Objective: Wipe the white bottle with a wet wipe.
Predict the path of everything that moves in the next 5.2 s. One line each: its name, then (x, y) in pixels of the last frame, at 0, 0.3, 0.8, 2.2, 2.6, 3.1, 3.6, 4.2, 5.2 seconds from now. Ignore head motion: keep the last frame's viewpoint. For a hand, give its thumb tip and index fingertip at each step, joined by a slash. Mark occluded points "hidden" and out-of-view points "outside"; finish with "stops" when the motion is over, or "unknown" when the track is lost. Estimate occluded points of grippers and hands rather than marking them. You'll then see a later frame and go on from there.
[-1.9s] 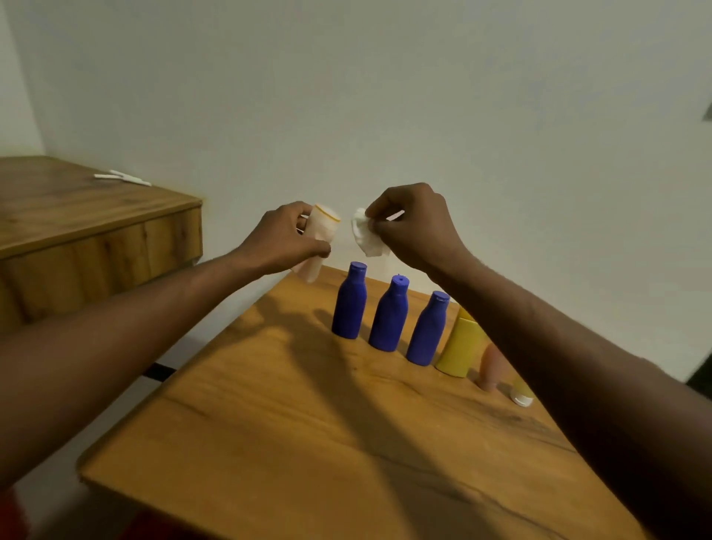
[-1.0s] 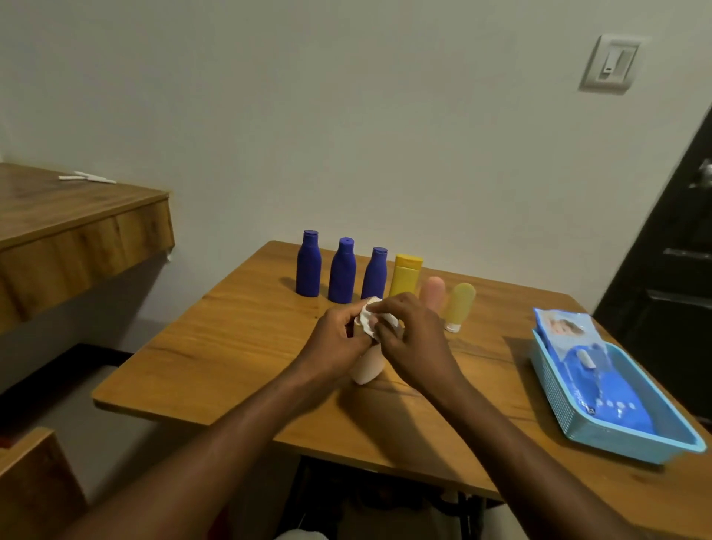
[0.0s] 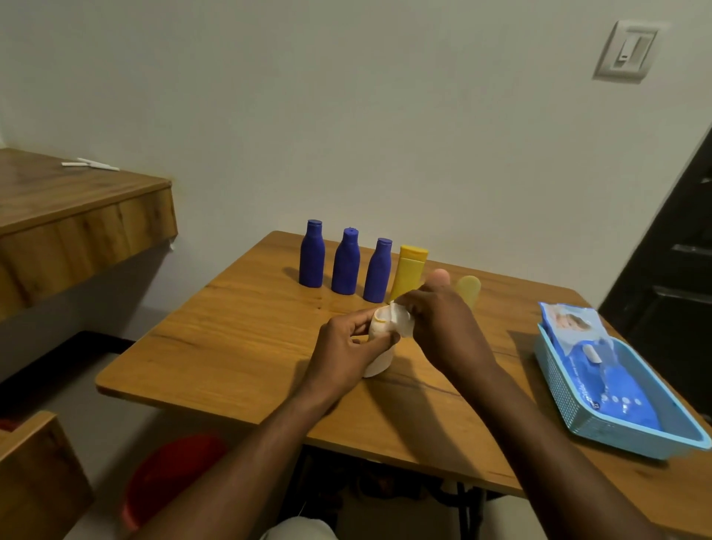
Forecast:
white wet wipe: (400, 318) (384, 316) (401, 327) (391, 350) (397, 343) (393, 351) (401, 361) (397, 367) (404, 338)
right hand: (409, 314)/(395, 294) (400, 328)/(380, 318) (405, 322)/(403, 312) (398, 345)/(399, 336) (397, 340)/(398, 330) (396, 348)/(397, 337) (407, 349)/(401, 342) (401, 360)/(401, 354) (412, 333)/(409, 315)

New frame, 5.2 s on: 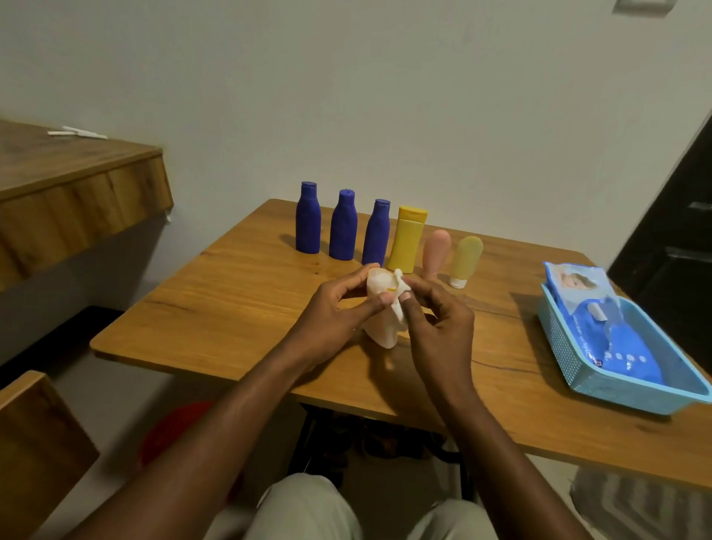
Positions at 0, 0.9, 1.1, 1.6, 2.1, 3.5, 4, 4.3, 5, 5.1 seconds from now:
white bottle with orange-rimmed cap: (382, 310) (386, 310) (381, 311) (384, 315) (386, 315) (359, 305) (352, 303) (350, 293) (357, 302) (352, 299)
white wet wipe: (399, 296) (398, 287) (394, 290) (395, 280) (396, 279) (377, 311) (359, 283) (345, 311) (365, 336) (350, 331)
left hand: (389, 293)/(379, 261) (399, 306)/(395, 270) (393, 301)/(388, 269) (398, 299)/(392, 266) (404, 298)/(399, 266) (342, 286)/(349, 271) (341, 286)/(351, 271) (337, 284)/(341, 270) (333, 285)/(337, 275) (333, 285)/(337, 278)
right hand: (408, 291)/(405, 273) (404, 282)/(395, 266) (403, 294)/(395, 272) (402, 302)/(392, 273) (405, 278)/(391, 260) (375, 321)/(377, 293) (357, 292)/(358, 264) (340, 340)/(339, 310) (354, 345)/(356, 331) (339, 348)/(343, 329)

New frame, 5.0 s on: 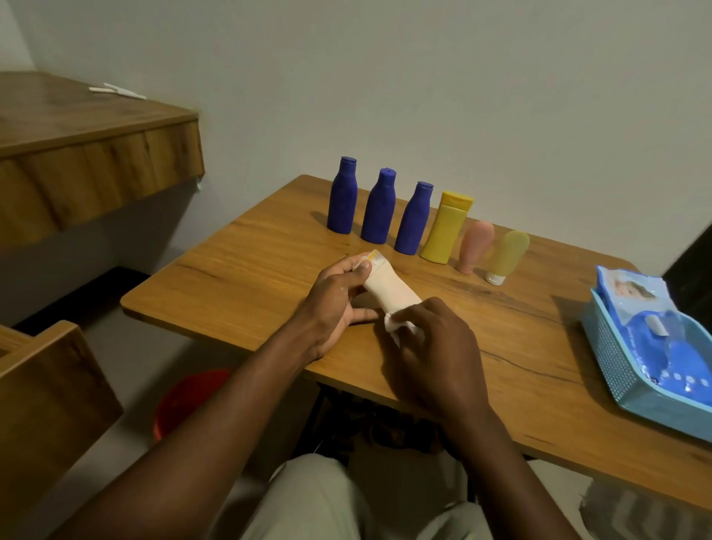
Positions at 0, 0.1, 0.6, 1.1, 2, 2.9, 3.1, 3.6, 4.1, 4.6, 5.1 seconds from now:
white bottle with orange-rimmed cap: (390, 288) (386, 285) (391, 291) (374, 270) (387, 280) (401, 295) (402, 301) (411, 300) (396, 297) (389, 289) (380, 283)
white wet wipe: (398, 324) (383, 317) (416, 326) (390, 319) (424, 297) (428, 269) (404, 257) (434, 292) (418, 287) (404, 307) (410, 305)
left hand: (368, 268)/(371, 258) (368, 267)/(371, 261) (381, 269)/(385, 259) (377, 270)/(374, 262) (390, 281)/(388, 268) (405, 302)/(409, 275) (407, 311)/(414, 282) (400, 300)/(403, 261) (411, 302)/(411, 268) (404, 288)/(398, 266) (391, 274)/(386, 257)
right hand: (386, 332)/(389, 318) (371, 333)/(375, 315) (421, 318)/(419, 303) (400, 314)/(402, 300) (433, 314)/(429, 286) (436, 282)/(436, 255) (429, 259)/(417, 242) (446, 286)/(438, 270) (424, 292)/(423, 274) (397, 318)/(391, 307) (398, 313)/(394, 298)

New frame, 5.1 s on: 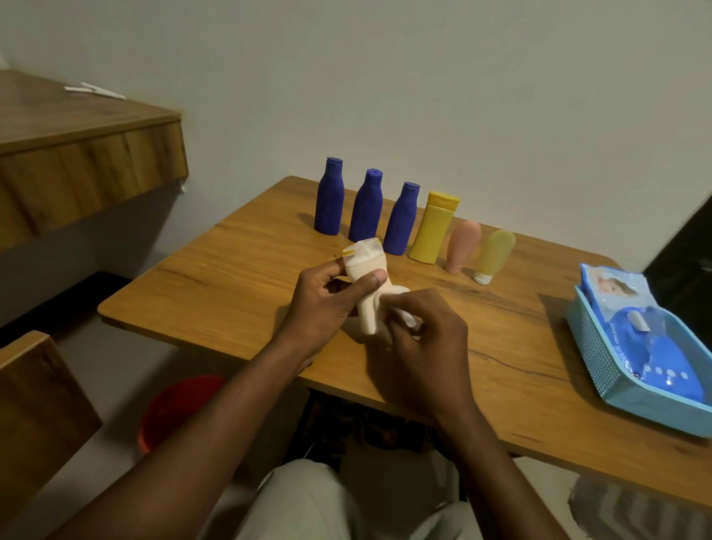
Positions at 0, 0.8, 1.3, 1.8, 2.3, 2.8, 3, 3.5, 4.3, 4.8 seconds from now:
white bottle with orange-rimmed cap: (368, 285) (359, 278) (356, 277) (359, 270) (375, 286) (384, 298) (383, 297) (384, 296) (393, 300) (378, 297)
white wet wipe: (398, 306) (342, 317) (393, 286) (364, 322) (410, 295) (399, 263) (407, 276) (413, 281) (409, 312) (405, 288)
left hand: (379, 275)/(374, 259) (361, 260)/(354, 259) (356, 261)/(353, 259) (356, 261)/(349, 250) (377, 278)/(371, 259) (390, 299)/(391, 275) (392, 300)/(390, 274) (394, 302)/(393, 275) (389, 290)/(387, 253) (402, 300)/(397, 267)
right hand: (387, 315)/(383, 300) (340, 368)/(340, 321) (395, 319)/(390, 308) (383, 315)/(381, 303) (420, 285)/(418, 268) (417, 267)/(404, 241) (419, 274)/(407, 249) (427, 277)/(408, 253) (415, 290)/(409, 275) (415, 286)/(415, 268)

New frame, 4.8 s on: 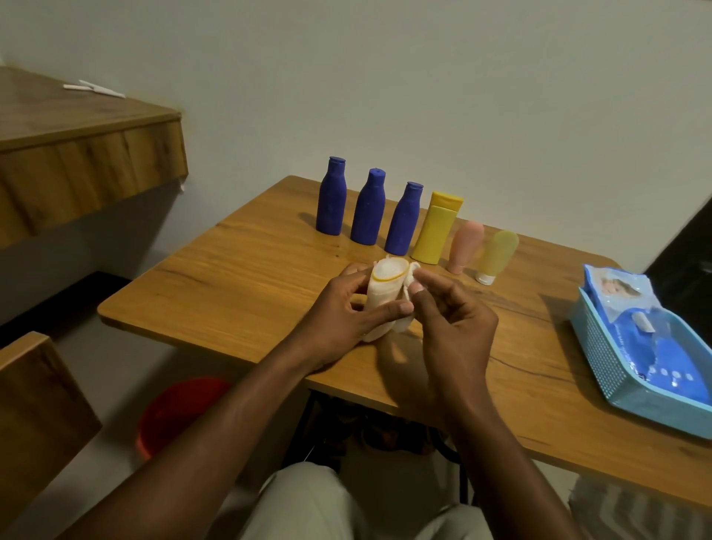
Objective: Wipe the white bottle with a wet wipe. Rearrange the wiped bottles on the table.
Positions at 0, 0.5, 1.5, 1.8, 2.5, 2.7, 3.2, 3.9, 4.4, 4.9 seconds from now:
white bottle with orange-rimmed cap: (384, 298) (381, 288) (298, 178) (301, 183) (302, 189) (304, 190) (303, 194) stops
white wet wipe: (411, 289) (400, 311) (301, 206) (300, 212) (292, 221) (286, 225) (295, 225) (317, 231) (351, 254) (413, 306)
left hand: (408, 302)/(402, 268) (395, 290)/(379, 255) (304, 181)/(299, 163) (302, 187)/(302, 170) (295, 194)/(301, 179) (290, 198)/(299, 179) (287, 212)/(291, 173) (308, 230)/(308, 191) (351, 254)/(354, 227) (408, 297)/(407, 281)
right hand: (422, 287)/(422, 269) (411, 286)/(404, 270) (307, 194)/(309, 179) (305, 201)/(308, 186) (297, 211)/(296, 197) (292, 216)/(291, 202) (299, 216)/(303, 198) (319, 222)/(319, 209) (349, 242)/(348, 242) (417, 282)/(410, 282)

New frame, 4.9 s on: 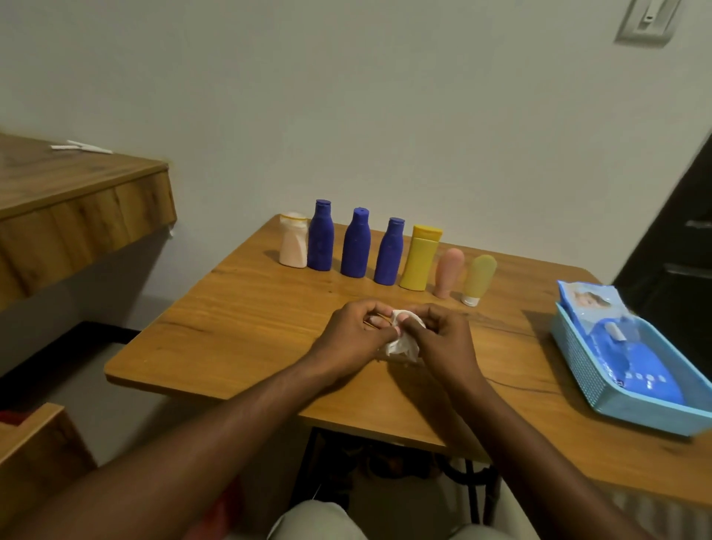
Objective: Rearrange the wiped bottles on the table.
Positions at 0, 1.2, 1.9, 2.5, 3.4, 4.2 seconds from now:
white wet wipe: (404, 335) (405, 289) (401, 221) (401, 158) (375, 185) (356, 250)
left hand: (398, 327)/(396, 311) (400, 289)/(404, 280) (395, 236)/(396, 223) (396, 180)/(390, 172) (371, 199)/(371, 197) (331, 281)/(340, 270)
right hand: (405, 312)/(399, 312) (405, 287)/(406, 279) (408, 227)/(402, 213) (423, 161)/(401, 142) (387, 198)/(374, 183) (363, 260)/(355, 251)

